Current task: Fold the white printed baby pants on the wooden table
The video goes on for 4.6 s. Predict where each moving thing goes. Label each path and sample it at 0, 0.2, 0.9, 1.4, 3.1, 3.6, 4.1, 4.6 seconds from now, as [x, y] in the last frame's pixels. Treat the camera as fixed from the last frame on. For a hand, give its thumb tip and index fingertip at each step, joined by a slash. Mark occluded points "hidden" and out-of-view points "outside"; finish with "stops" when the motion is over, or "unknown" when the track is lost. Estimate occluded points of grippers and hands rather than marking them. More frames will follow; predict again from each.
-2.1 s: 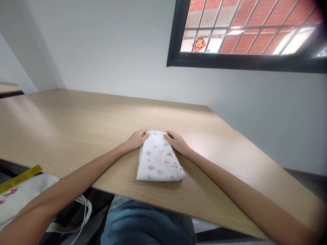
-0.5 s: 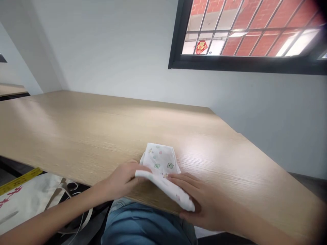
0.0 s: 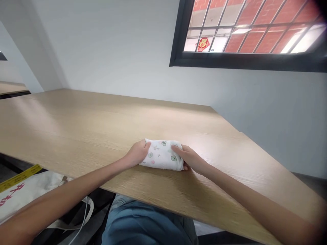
white printed baby pants: [162, 155] [162, 155] [162, 156] [161, 159] hidden [287, 156] [175, 146] [170, 153]
left hand: [149, 142]/[149, 148] [146, 144]/[147, 138] [144, 146]/[146, 143] [149, 170]/[144, 169] unknown
right hand: [170, 146]/[173, 154] [169, 145]/[173, 149] [189, 164]/[187, 157] [174, 148]/[170, 136] unknown

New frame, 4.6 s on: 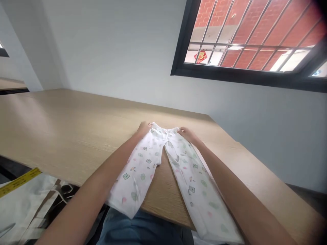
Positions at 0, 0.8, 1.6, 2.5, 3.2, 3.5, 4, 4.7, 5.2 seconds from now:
white printed baby pants: [169, 160] [167, 162] [167, 162] [167, 161] [145, 166] [138, 168] [155, 178] [158, 175] [159, 174]
left hand: [155, 127]/[153, 125] [143, 177]/[153, 167] [186, 159]/[188, 156] outside/[237, 239] [126, 186]/[125, 193] [111, 185]/[119, 180] [161, 157]/[162, 159] [151, 219]/[167, 211] [140, 208]/[155, 208]
right hand: [178, 131]/[178, 133] [144, 141]/[139, 137] [188, 145]/[178, 143] [180, 140]/[179, 133] [158, 123]/[154, 121] [145, 131]/[141, 132] [159, 142]/[155, 149] [153, 140]/[150, 136] [168, 235]/[154, 201]

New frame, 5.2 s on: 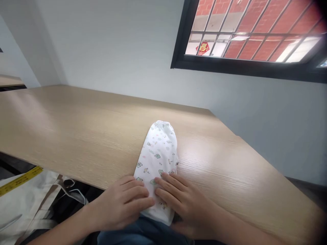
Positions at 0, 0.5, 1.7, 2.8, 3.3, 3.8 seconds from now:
white printed baby pants: [158, 167] [159, 180] [157, 157] [161, 178] [162, 161] [159, 160]
left hand: [139, 200]/[154, 201] [141, 184]/[160, 178] [158, 126]/[167, 133] [145, 178]/[151, 178] [148, 150]/[145, 135] [140, 153]/[138, 146]
right hand: [167, 225]/[153, 194] [173, 205]/[169, 197] [142, 195]/[134, 167] [176, 204]/[165, 189] [176, 157]/[176, 144] [188, 164]/[181, 155]

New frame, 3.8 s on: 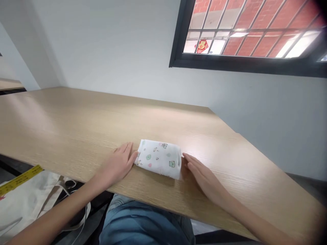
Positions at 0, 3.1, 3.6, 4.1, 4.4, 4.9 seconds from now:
white printed baby pants: [159, 159] [166, 155] [164, 152] stops
left hand: [140, 152]/[138, 145] [144, 114]/[142, 117] [150, 123]/[148, 121] [154, 154]/[159, 148] [141, 199]/[151, 174] [166, 183]/[163, 175]
right hand: [187, 162]/[181, 154] [179, 119]/[185, 121] [174, 125]/[176, 121] [144, 133]/[139, 130] [144, 126]/[143, 123] [150, 121]/[148, 118]

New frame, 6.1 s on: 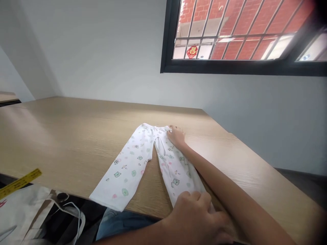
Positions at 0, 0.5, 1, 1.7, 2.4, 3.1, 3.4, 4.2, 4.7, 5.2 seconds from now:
white printed baby pants: [156, 155] [146, 155] [126, 161] [148, 175] [150, 174] [146, 175] [139, 186] [145, 166] stops
left hand: [234, 235]/[218, 219] [159, 190]/[158, 196] [97, 185]/[105, 178] [154, 165]/[160, 151] [132, 233]/[151, 230] [135, 211]/[149, 203] [127, 201]/[145, 191] [148, 141]/[160, 140] [155, 134]/[161, 131] [130, 227]/[144, 171]
right hand: [170, 131]/[169, 127] [160, 120]/[158, 121] unknown

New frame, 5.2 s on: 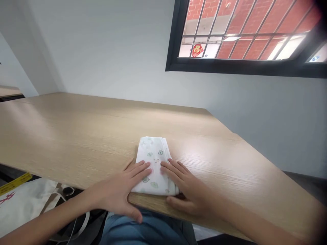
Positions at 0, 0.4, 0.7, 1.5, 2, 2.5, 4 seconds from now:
white printed baby pants: [154, 167] [159, 186] [159, 163] [158, 163] [157, 163] [156, 159] [155, 162]
left hand: [140, 223]/[152, 170] [139, 199]/[150, 193] [149, 148]/[149, 154] [141, 154]/[143, 148] [144, 166]/[141, 159] [142, 157]/[139, 149] [141, 171]/[142, 176]
right hand: [169, 198]/[160, 169] [179, 216]/[166, 188] [170, 153]/[169, 162] [184, 160]/[178, 154] [171, 171]/[167, 169] [179, 164]/[178, 155] [152, 189]/[150, 165]

